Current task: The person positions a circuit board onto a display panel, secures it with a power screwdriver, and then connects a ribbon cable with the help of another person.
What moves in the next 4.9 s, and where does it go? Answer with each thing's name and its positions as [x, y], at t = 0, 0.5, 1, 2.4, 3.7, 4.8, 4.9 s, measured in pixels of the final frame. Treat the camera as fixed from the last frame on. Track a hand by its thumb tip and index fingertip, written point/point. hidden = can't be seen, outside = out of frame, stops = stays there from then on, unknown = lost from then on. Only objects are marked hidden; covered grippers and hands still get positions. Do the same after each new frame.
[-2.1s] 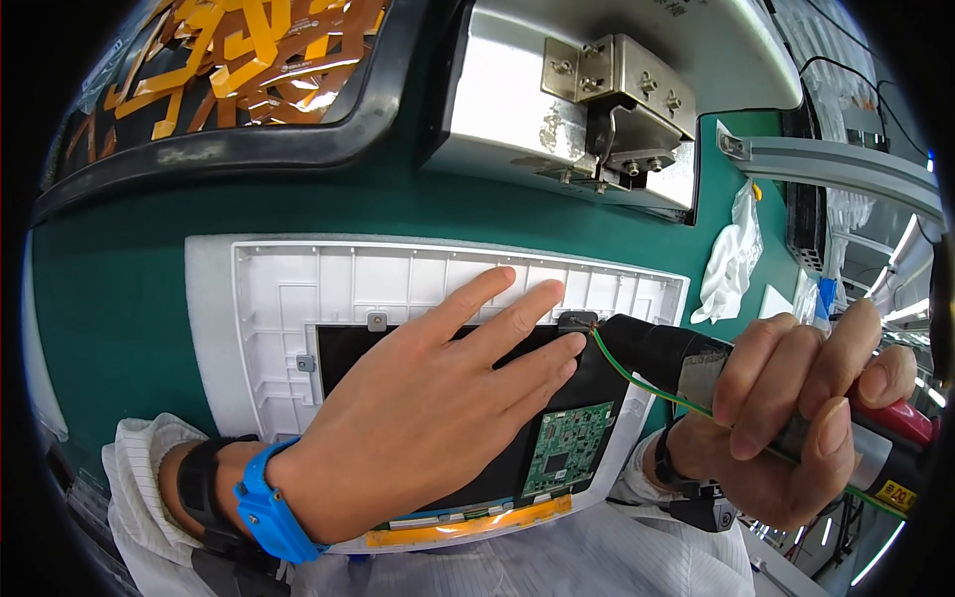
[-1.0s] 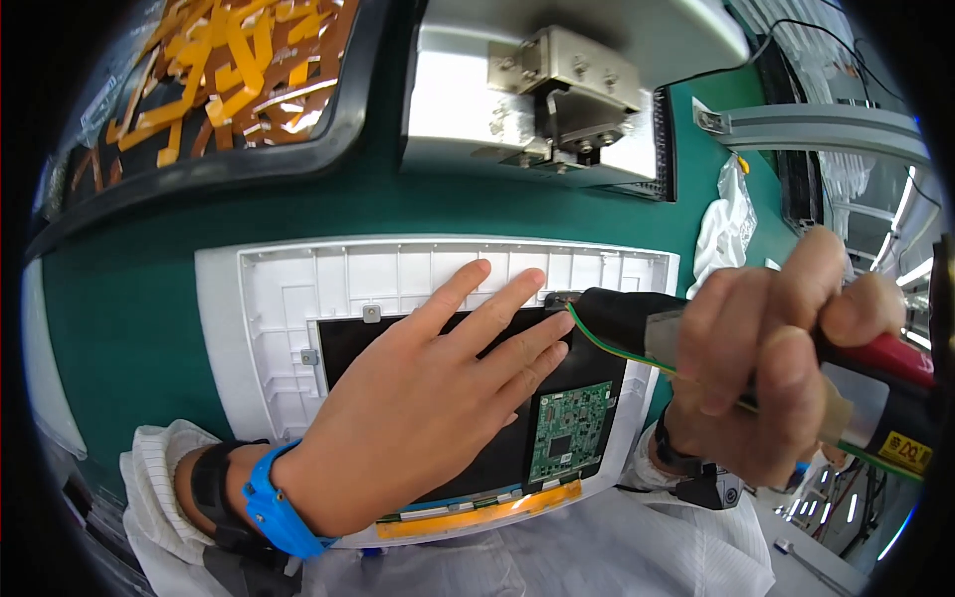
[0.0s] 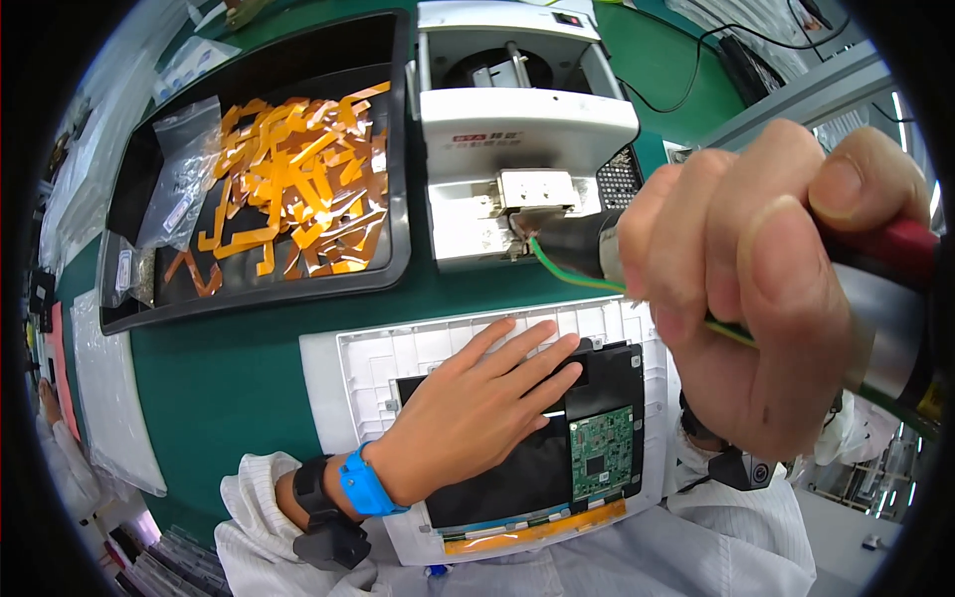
black and red power screwdriver: [739, 284] [703, 292] [786, 407] [773, 392] [754, 336] [752, 504] [750, 505]
left hand: [542, 422]/[568, 366] [543, 418]/[581, 367] [531, 420]/[572, 357] [531, 418]/[571, 352] [541, 409]/[576, 354] [521, 405]/[572, 353] [521, 402]/[571, 352]
right hand: [778, 275]/[825, 212] [741, 334]/[736, 254] [802, 387]/[818, 363] [772, 367]/[794, 348] [762, 282]/[754, 245] [757, 508]/[789, 490] [755, 507]/[786, 491]

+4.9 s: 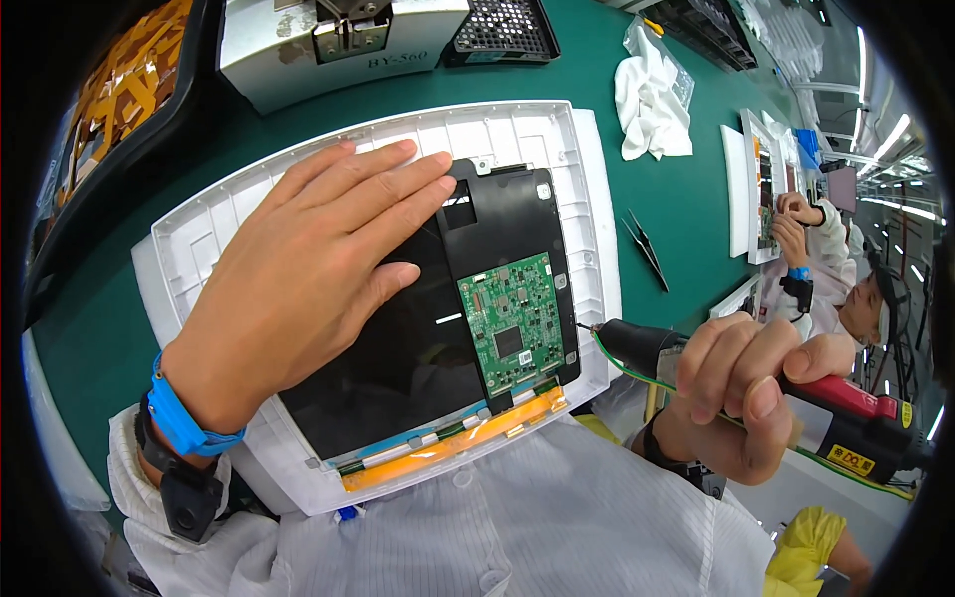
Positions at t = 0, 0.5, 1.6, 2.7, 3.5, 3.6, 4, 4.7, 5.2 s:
black and red power screwdriver: [754, 391] [747, 387] [783, 393] [799, 413] [732, 463] [731, 463] [724, 460] [718, 466] [710, 462]
left hand: [389, 270]/[445, 187] [394, 271]/[445, 186] [407, 270]/[447, 184] [397, 262]/[448, 187] [390, 256]/[446, 181] stops
right hand: [766, 395]/[800, 370] [756, 390]/[793, 361] [806, 395]/[838, 360] [870, 420]/[905, 383] [722, 469]/[766, 441] [721, 469]/[764, 440] [717, 467]/[758, 437] [711, 482]/[748, 451] [708, 478]/[744, 451]

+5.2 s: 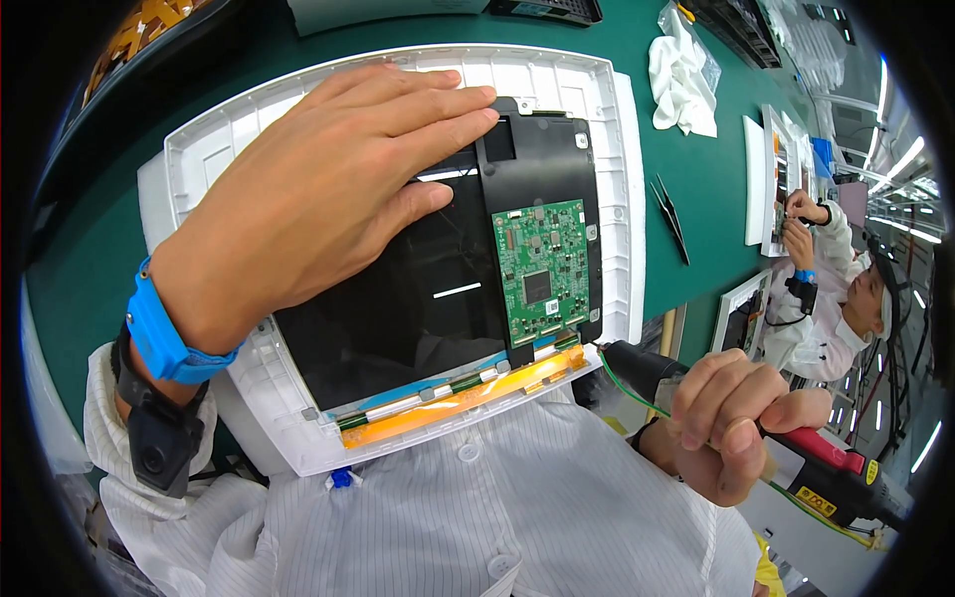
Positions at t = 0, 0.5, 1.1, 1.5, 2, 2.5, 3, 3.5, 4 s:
black and red power screwdriver: [746, 427] [818, 438] hidden [807, 436] [720, 477] [749, 467] [714, 483] [698, 495] [663, 497]
left hand: [423, 185]/[489, 117] [431, 192]/[490, 121] [436, 193]/[491, 120] [438, 189]/[490, 120] [434, 199]/[486, 133] [466, 395]/[461, 397] [481, 390]/[473, 393] stops
right hand: [748, 441]/[777, 418] [832, 438]/[872, 403] unknown

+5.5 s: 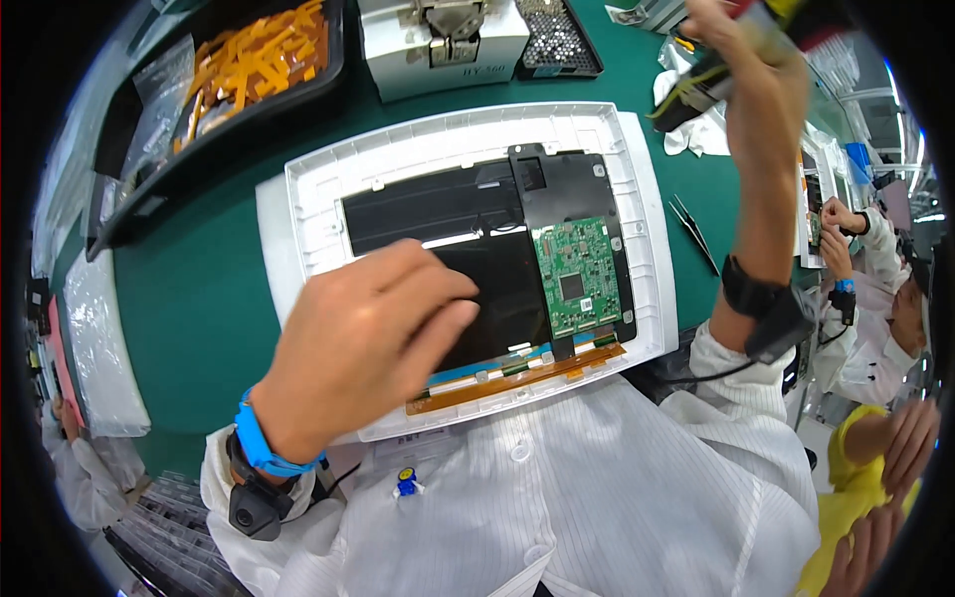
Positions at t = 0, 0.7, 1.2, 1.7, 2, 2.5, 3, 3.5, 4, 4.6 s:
black and red power screwdriver: [739, 52] [670, 0] stops
left hand: [451, 315]/[452, 298] [142, 168]/[183, 211] [258, 173]/[268, 213] [258, 179]/[270, 210] [263, 181]/[273, 208] [263, 183]/[275, 203] stops
right hand: [766, 52]/[744, 43] [572, 314]/[580, 311] [597, 319]/[593, 315] [604, 280]/[611, 279] [588, 254]/[594, 252] [559, 202]/[562, 200] [548, 201]/[557, 199] stops

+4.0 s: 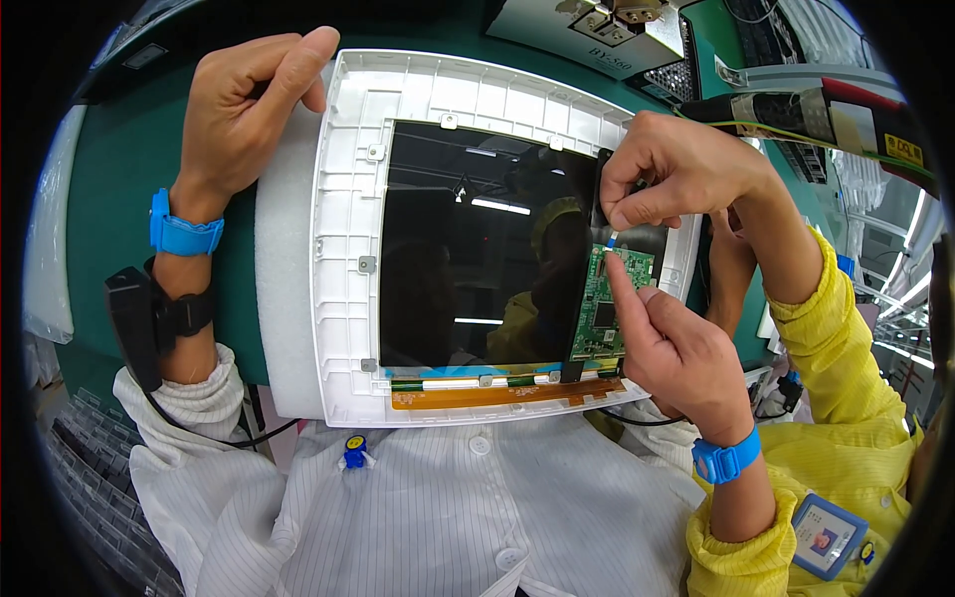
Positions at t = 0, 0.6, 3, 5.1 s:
left hand: [323, 64]/[325, 89] [323, 65]/[322, 90] [328, 60]/[323, 90] [325, 60]/[297, 122]
right hand: [623, 223]/[629, 224] [623, 222]/[628, 225] [599, 404]/[586, 382] [583, 361]/[585, 335]

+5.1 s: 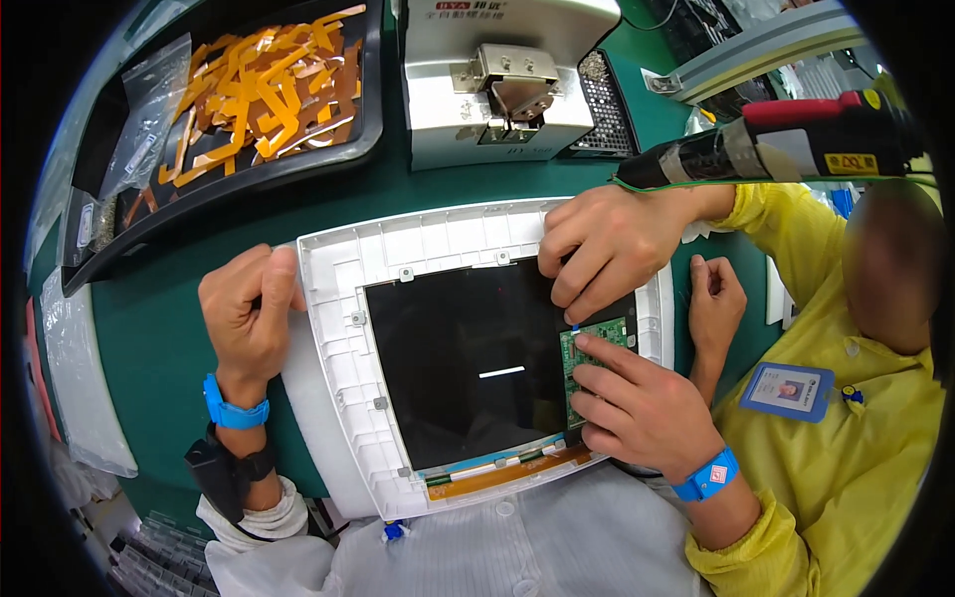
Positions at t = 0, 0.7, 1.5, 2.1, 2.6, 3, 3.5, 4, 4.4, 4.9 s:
right hand: [584, 422]/[580, 400] [587, 429]/[583, 410] [589, 427]/[586, 411] [591, 425]/[589, 410] [596, 421]/[593, 408] [596, 413]/[596, 402] [600, 414]/[599, 404] [597, 409]/[598, 402] [739, 427]/[739, 416] [695, 283]/[703, 292]

